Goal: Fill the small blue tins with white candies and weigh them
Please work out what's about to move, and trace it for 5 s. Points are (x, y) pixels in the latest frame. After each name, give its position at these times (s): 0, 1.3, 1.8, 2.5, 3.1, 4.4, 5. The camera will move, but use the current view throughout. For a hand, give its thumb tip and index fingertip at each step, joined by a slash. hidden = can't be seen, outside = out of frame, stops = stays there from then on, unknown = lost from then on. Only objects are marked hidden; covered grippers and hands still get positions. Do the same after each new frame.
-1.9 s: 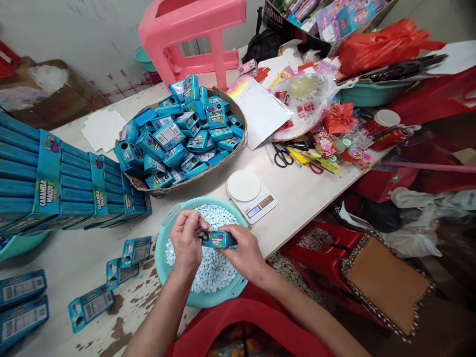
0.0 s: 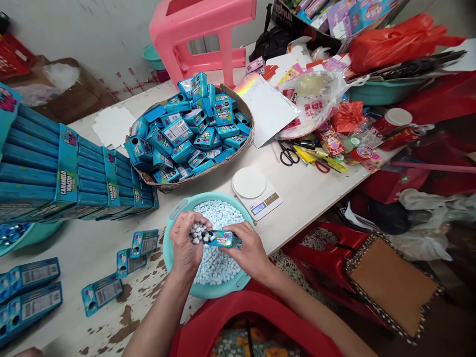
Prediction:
small blue candy tin: (224, 239) (222, 234) (231, 219) (256, 177) stops
small blue candy tin: hidden hidden hidden (195, 149) (237, 239) (223, 241) (228, 235)
left hand: (194, 214)/(198, 223) (207, 206)/(206, 216) (190, 186)/(188, 182) (193, 151)/(194, 146) (209, 225)/(204, 220) (200, 217)/(201, 220) (201, 209)/(204, 218)
right hand: (221, 248)/(221, 232) (223, 242)/(224, 226) (235, 227)/(237, 211) (257, 181)/(269, 167) (231, 254)/(236, 231) (216, 252)/(218, 234) (220, 244)/(222, 229)

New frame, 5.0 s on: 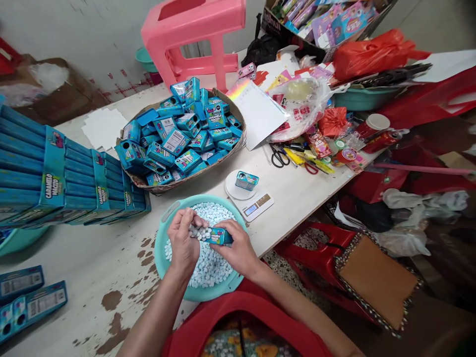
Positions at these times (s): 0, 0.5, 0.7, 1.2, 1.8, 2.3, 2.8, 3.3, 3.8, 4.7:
small blue candy tin: (219, 236) (222, 239) (222, 238) (223, 241) (226, 243) (218, 248) (218, 245) (217, 241) (221, 238) (276, 226)
left hand: (191, 211)/(195, 220) (196, 209)/(202, 215) (197, 209)/(202, 213) (184, 211)/(194, 214) (214, 224)/(210, 229) (187, 227)/(189, 230) (192, 218)/(193, 227) (195, 215)/(198, 226) (191, 212)/(193, 225) (244, 185)/(248, 172)
right hand: (211, 245)/(213, 230) (214, 245)/(216, 230) (215, 247)/(215, 231) (219, 250)/(222, 232) (222, 256)/(226, 236) (213, 257)/(211, 242) (215, 253)/(213, 239) (216, 249)/(215, 235) (218, 248)/(220, 232) (277, 230)/(279, 222)

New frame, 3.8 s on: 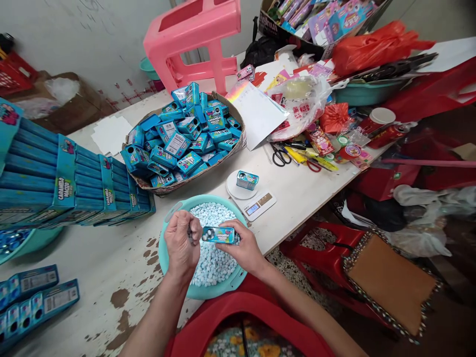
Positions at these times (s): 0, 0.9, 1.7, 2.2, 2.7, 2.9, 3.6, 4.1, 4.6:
small blue candy tin: (247, 179) (250, 179) (235, 219) (224, 226) (226, 226) (228, 221) (253, 185) (251, 178) (250, 177)
small blue candy tin: (220, 235) (277, 224) hidden hidden hidden hidden (276, 223) stops
left hand: (189, 209)/(192, 221) (244, 183)/(248, 170) (205, 214)/(213, 213) (202, 224)/(207, 223) unknown
right hand: (217, 245)/(218, 229) (278, 228)/(279, 220) (240, 226)/(233, 212) (229, 237)/(224, 222) (234, 233)/(228, 220) (235, 231)/(229, 218) (255, 195)/(253, 186) (253, 187)/(251, 173) (290, 197)/(288, 195)

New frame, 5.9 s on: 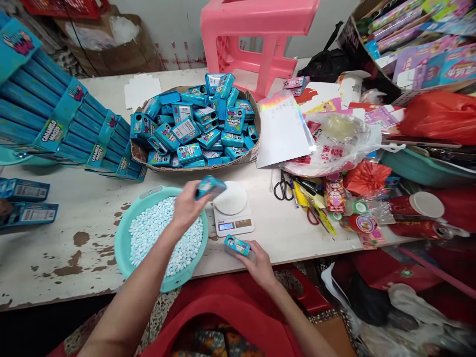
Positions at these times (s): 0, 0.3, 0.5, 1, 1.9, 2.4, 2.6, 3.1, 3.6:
small blue candy tin: (210, 188) (88, 220) (96, 224) stops
small blue candy tin: (238, 247) (243, 202) (236, 197) stops
left hand: (211, 195)/(206, 184) (98, 216)/(86, 215) (103, 215)/(92, 219) (174, 213)/(175, 209) (186, 226)/(184, 223) (177, 207)/(178, 214) (183, 214)/(177, 213) (214, 197)/(213, 201) (226, 192)/(233, 188)
right hand: (241, 256)/(241, 245) (242, 210)/(245, 201) (234, 202)/(239, 191) (266, 232)/(269, 227) (265, 226)/(265, 223) (257, 221)/(259, 218) (262, 223)/(263, 220) (266, 223)/(267, 220) (271, 229)/(270, 227)

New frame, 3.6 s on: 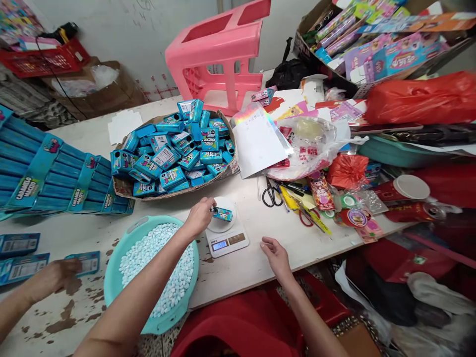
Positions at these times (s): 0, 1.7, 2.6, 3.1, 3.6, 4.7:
small blue candy tin: (222, 214) (75, 279) (65, 287) stops
small blue candy tin: hidden (196, 209) (236, 273) (213, 274) (156, 281) (156, 275)
left hand: (209, 213)/(216, 208) (77, 276)/(63, 276) (162, 245)/(162, 247) (144, 252)/(147, 255) (106, 267)/(116, 270) (117, 258)/(123, 263)
right hand: (262, 243)/(262, 239) (201, 210)/(202, 201) (241, 280)/(239, 266) (207, 281)/(218, 264) (151, 292)/(153, 274) (148, 290)/(152, 271)

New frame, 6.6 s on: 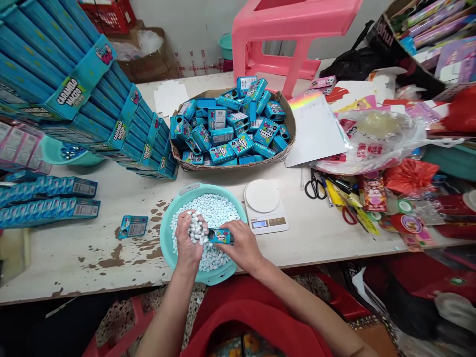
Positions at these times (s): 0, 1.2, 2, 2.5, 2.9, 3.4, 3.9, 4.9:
small blue candy tin: (219, 236) (217, 236) (219, 226) (271, 195) stops
small blue candy tin: (221, 154) (221, 154) (221, 154) (221, 154) (219, 147) (231, 243) (282, 260) (286, 250)
left hand: (191, 215)/(193, 215) (200, 210)/(199, 213) (192, 198)/(192, 204) (223, 153)/(211, 147) (219, 146)/(209, 140) (219, 224)/(220, 216) (221, 215)/(216, 215) (224, 217)/(219, 217)
right hand: (218, 242)/(220, 230) (216, 241)/(218, 229) (218, 234)/(222, 219) (270, 197)/(275, 191) (285, 202)/(295, 191) (239, 249)/(235, 236) (282, 254)/(281, 245) (281, 254)/(296, 237)

